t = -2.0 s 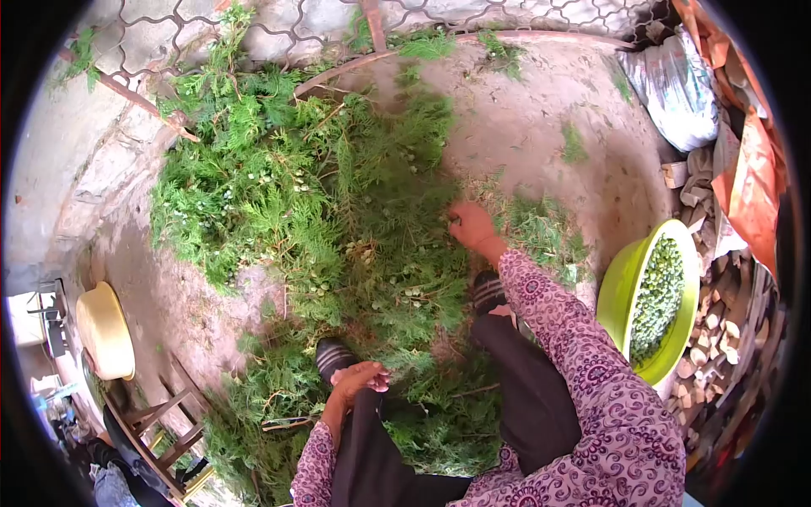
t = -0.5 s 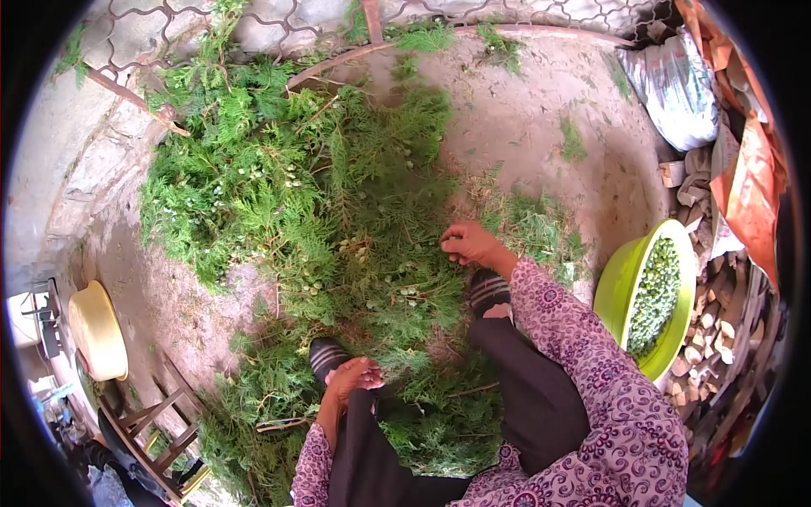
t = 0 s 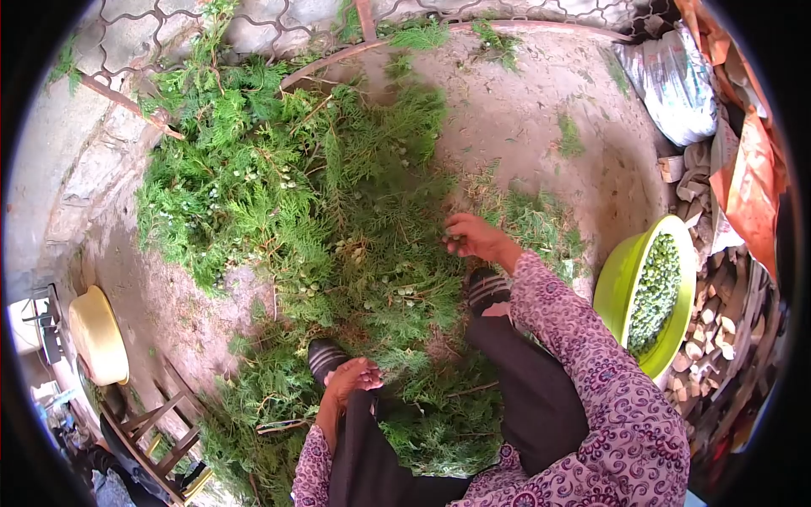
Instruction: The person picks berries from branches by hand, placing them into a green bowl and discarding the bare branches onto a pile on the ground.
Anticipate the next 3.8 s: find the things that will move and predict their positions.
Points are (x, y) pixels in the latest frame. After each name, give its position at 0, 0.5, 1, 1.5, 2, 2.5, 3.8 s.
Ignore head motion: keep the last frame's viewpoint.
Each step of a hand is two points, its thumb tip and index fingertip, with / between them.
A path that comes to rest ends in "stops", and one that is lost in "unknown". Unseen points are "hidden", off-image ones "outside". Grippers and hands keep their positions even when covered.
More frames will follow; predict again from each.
left hand: (362, 360)/(371, 365) (363, 358)/(372, 365) (366, 351)/(380, 353) (396, 362)/(403, 353) (402, 361)/(409, 354) (404, 361)/(412, 354) (391, 368)/(398, 360)
right hand: (451, 230)/(445, 229) (452, 256)/(456, 243) (442, 264)/(434, 261) (431, 277)/(426, 277) (471, 255)/(471, 245) (463, 263)/(463, 260) (578, 255)/(583, 228)

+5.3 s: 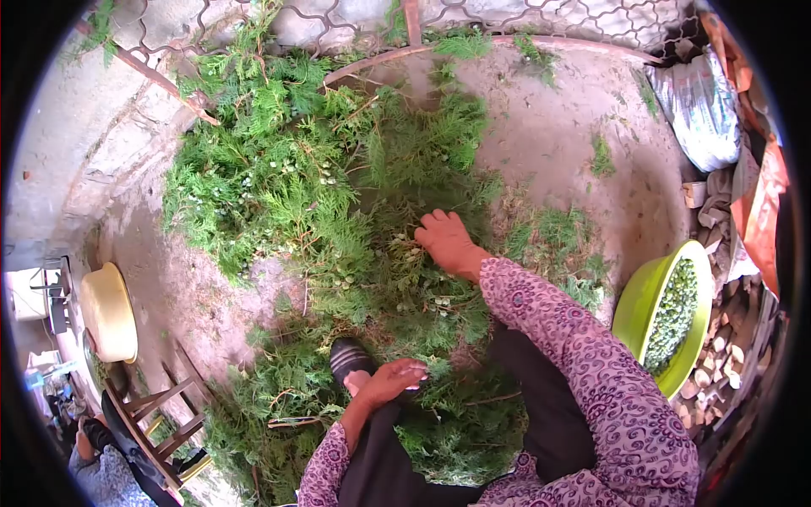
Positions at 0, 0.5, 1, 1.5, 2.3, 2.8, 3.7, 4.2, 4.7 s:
large cypress branch with berries: (427, 251) (473, 231) (468, 242) (468, 234) (463, 215) (486, 192) (484, 201) stops
left hand: (418, 372)/(424, 367) (423, 371)/(428, 366) (332, 310)/(313, 298) (330, 304)/(320, 293) (411, 334)/(393, 303) (407, 340)/(405, 309) (371, 318)/(365, 310) (393, 364)/(387, 357) (396, 362)/(387, 355)
right hand: (433, 246)/(426, 241) (525, 220)/(519, 210) (519, 249)/(517, 222) (479, 297)/(468, 276) (466, 302)/(462, 296) (504, 245)/(499, 239) (434, 297)/(432, 295) (436, 295)/(425, 285) (462, 309)/(467, 293)

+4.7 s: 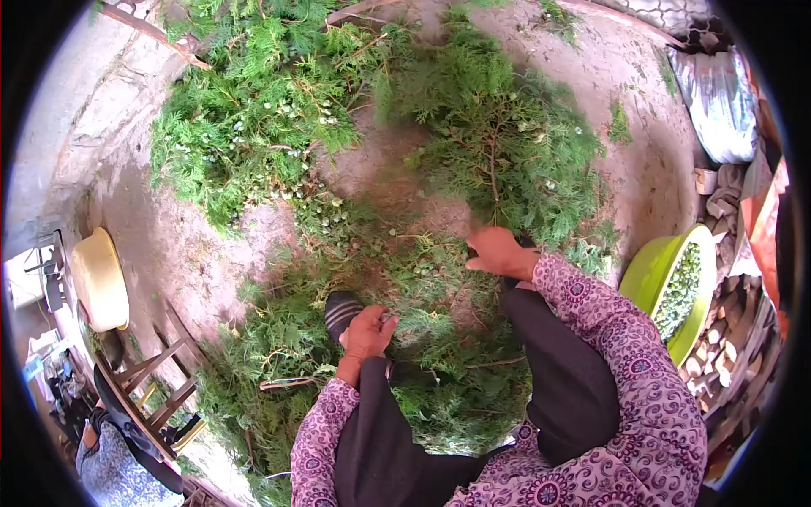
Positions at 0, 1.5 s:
right hand: (469, 265)/(475, 247) (435, 223)/(437, 224)

